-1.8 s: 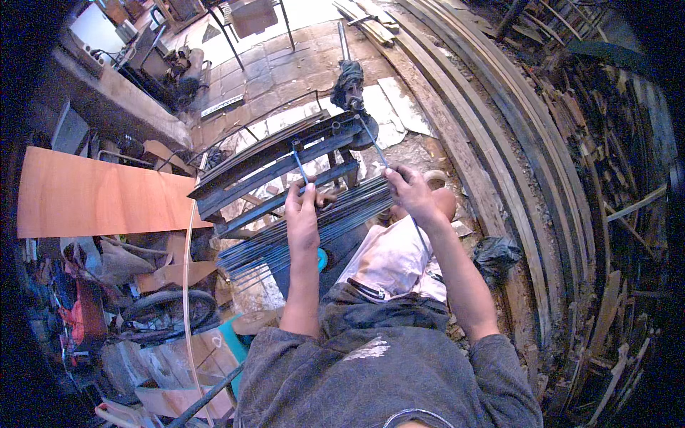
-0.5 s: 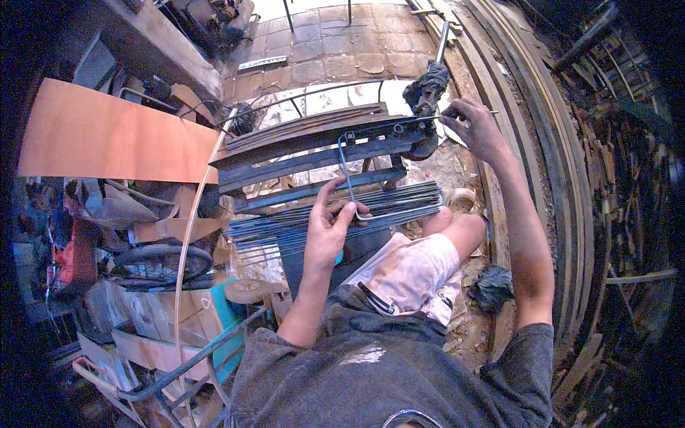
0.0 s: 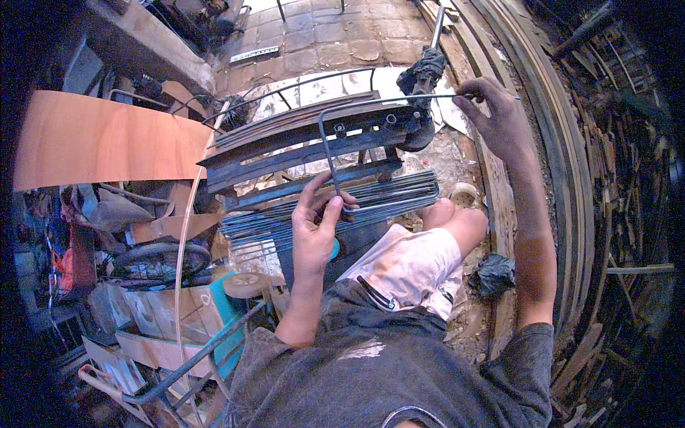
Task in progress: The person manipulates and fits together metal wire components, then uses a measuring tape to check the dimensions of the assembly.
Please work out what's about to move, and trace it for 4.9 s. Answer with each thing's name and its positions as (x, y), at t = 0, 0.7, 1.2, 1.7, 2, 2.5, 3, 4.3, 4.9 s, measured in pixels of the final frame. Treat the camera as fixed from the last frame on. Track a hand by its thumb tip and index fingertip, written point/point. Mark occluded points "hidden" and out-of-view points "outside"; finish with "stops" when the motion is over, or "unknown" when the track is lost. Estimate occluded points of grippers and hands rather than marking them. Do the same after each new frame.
bent steel wire rod: (322, 123) (355, 89) (430, 149) (423, 200) (408, 195) (397, 196) (343, 195) (367, 117) (362, 123)
left hand: (340, 199)/(333, 173) (312, 202)/(335, 184) (340, 221)/(368, 229) (348, 248)/(396, 250) (362, 239)/(394, 255) (369, 244)/(378, 254) (352, 235)/(360, 169) (344, 198)/(333, 174) (342, 195)/(334, 177)
right hand: (459, 102)/(462, 93) (532, 162)/(535, 153) (553, 250)/(558, 246) (533, 255)/(540, 252) (524, 240)/(532, 238) (513, 235)/(521, 230) (420, 325)/(428, 317) (435, 168)/(435, 146) (446, 125)/(450, 122)

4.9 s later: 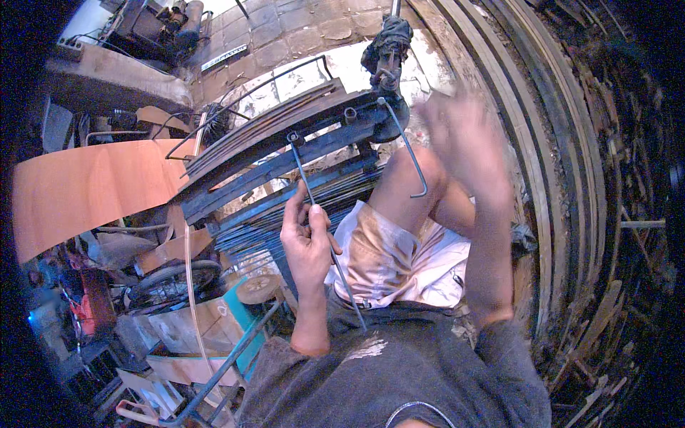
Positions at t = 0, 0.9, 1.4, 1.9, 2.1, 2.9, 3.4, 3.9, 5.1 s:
bent steel wire rod: (326, 120) (336, 112) (337, 113) (337, 113) (336, 114) (329, 112) (333, 113) (335, 110) (353, 95)
cloth-wrapped metal bender lever: (391, 43) (470, 133) (474, 140) (476, 144) (477, 145) (477, 130) (469, 95) (426, 56) (397, 43)
left hand: (317, 206)/(307, 185) (316, 199)/(306, 177) (389, 179)/(425, 170) (405, 165)/(419, 163) (402, 163)/(418, 164) (355, 185)/(389, 170) (319, 222)/(334, 223) (319, 220)/(334, 226) (315, 230)/(331, 235)
right hand: (424, 106)/(430, 99) (543, 149)/(551, 164) (543, 157)/(553, 163) (546, 165)/(554, 171) (545, 167)/(553, 178) (472, 175)/(485, 156) (413, 167)/(412, 158) (412, 157)/(404, 163) (466, 169)/(433, 175)

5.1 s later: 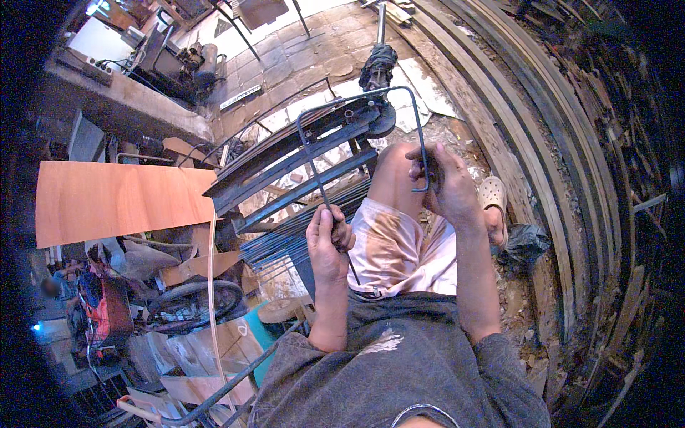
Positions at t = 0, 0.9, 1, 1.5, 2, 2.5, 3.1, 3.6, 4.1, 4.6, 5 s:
bent steel wire rod: (342, 101) (259, 326) (246, 338) (269, 243) (300, 154) (313, 154) (311, 155) (308, 151) (307, 147) (305, 149) (304, 152)
left hand: (323, 209)/(336, 214) (194, 282)/(250, 253) (193, 314)/(239, 305) (256, 209)/(273, 202) (317, 194)/(322, 180) (311, 181)/(381, 171) (310, 186)/(397, 170) (311, 185)/(381, 195) (308, 185)/(374, 194) (307, 185)/(372, 201) (304, 191)/(370, 201)
right hand: (437, 144)/(413, 156) (311, 391)/(296, 365) (298, 410)/(283, 371) (391, 201)/(391, 195) (380, 101)/(393, 95) (389, 104)/(405, 96) (391, 105)/(405, 100) (398, 94)/(396, 89) (388, 50)/(377, 42) (405, 37)/(387, 25) (400, 33)/(386, 21)

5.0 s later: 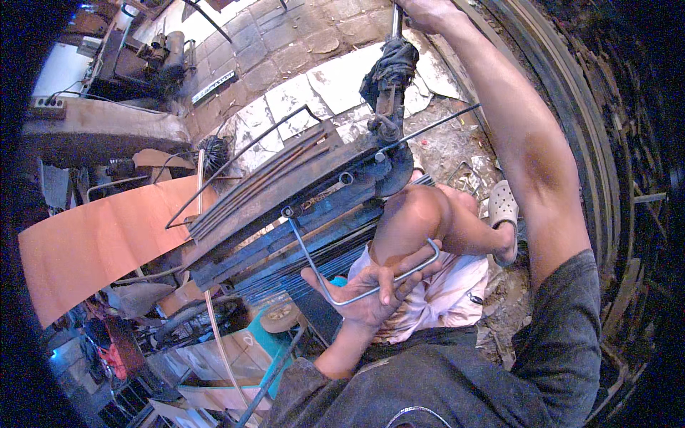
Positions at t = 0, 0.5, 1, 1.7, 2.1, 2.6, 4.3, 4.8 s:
cloth-wrapped metal bender lever: (393, 66) (399, 67) (400, 70) (414, 77) (454, 99) (471, 122) (479, 177) (479, 185)
left hand: (298, 268)/(384, 302) (300, 267)/(384, 304) (297, 274)/(377, 305) (297, 269)/(367, 307) (299, 266)/(365, 301) (299, 266)/(348, 296) (402, 242)/(431, 232) (408, 236)/(427, 235)
right hand: (411, 12)/outside (413, 13)/outside (398, 26)/(405, 6) (424, 34)/(436, 23) (471, 60)/(496, 52) (518, 100)/(524, 85) (530, 190)/(550, 176) (531, 204)/(552, 187)

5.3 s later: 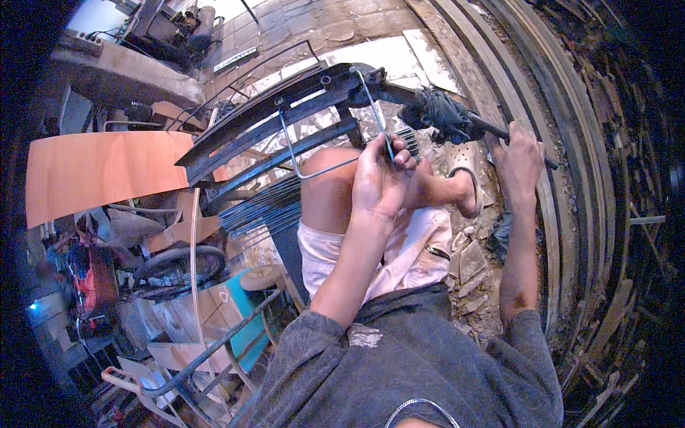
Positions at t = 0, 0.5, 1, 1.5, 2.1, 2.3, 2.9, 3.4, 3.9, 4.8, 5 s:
bent steel wire rod: (284, 121) (283, 120) (283, 118) (285, 125) (285, 121) (288, 118) (280, 123) (183, 38) (346, 193) (339, 202) (345, 204)
left hand: (379, 134)/(392, 136) (371, 132)/(387, 134) (377, 130)/(387, 136) (342, 145)/(368, 139) (291, 155)/(301, 170) (295, 156)/(307, 161) (280, 151)/(291, 137) (173, 111)/(201, 73) (283, 205)/(288, 190) (288, 216)/(297, 200) (300, 219)/(299, 201)
right hand: (494, 138)/(513, 128) (489, 143)/(510, 134) (498, 130)/(515, 118) (396, 155)/(409, 147) (394, 150)/(400, 151) (395, 149)/(400, 153) (379, 123)/(386, 113) (399, 38)/(403, 35) (412, 179)/(405, 167) (387, 206)/(383, 196) (402, 196)/(388, 197)

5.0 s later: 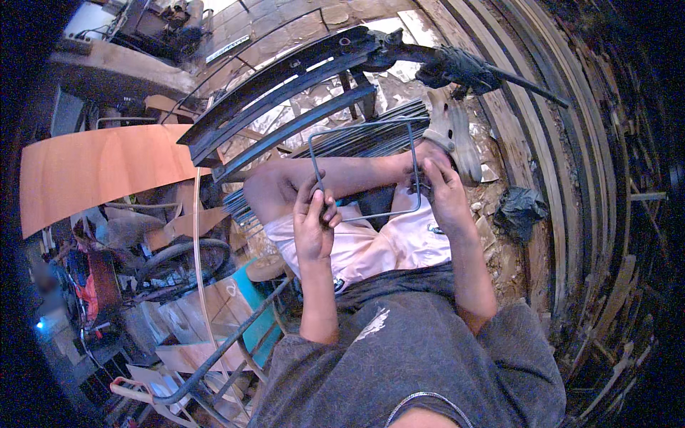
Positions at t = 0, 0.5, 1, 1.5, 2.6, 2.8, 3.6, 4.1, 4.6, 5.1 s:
bent steel wire rod: (366, 173) (382, 184) (379, 184) (387, 181) (399, 200) (400, 200) (358, 175) (362, 176) (389, 178) (396, 185)
left hand: (318, 193)/(316, 173) (332, 203)/(330, 183) (326, 206)/(325, 186) (325, 147)/(326, 130) (385, 169)/(379, 163) (389, 179)/(388, 163) (315, 139)/(332, 126) (277, 162)/(291, 149) (304, 164)/(321, 171) (311, 168)/(328, 175)
right hand: (426, 161)/(410, 164) (455, 141)/(430, 157) (451, 134)/(428, 157) (440, 149)/(427, 155) (433, 163)/(421, 167) (432, 164)/(419, 172) (378, 241)/(381, 219) (373, 241)/(374, 227) (394, 244)/(412, 231) (399, 246)/(416, 233)

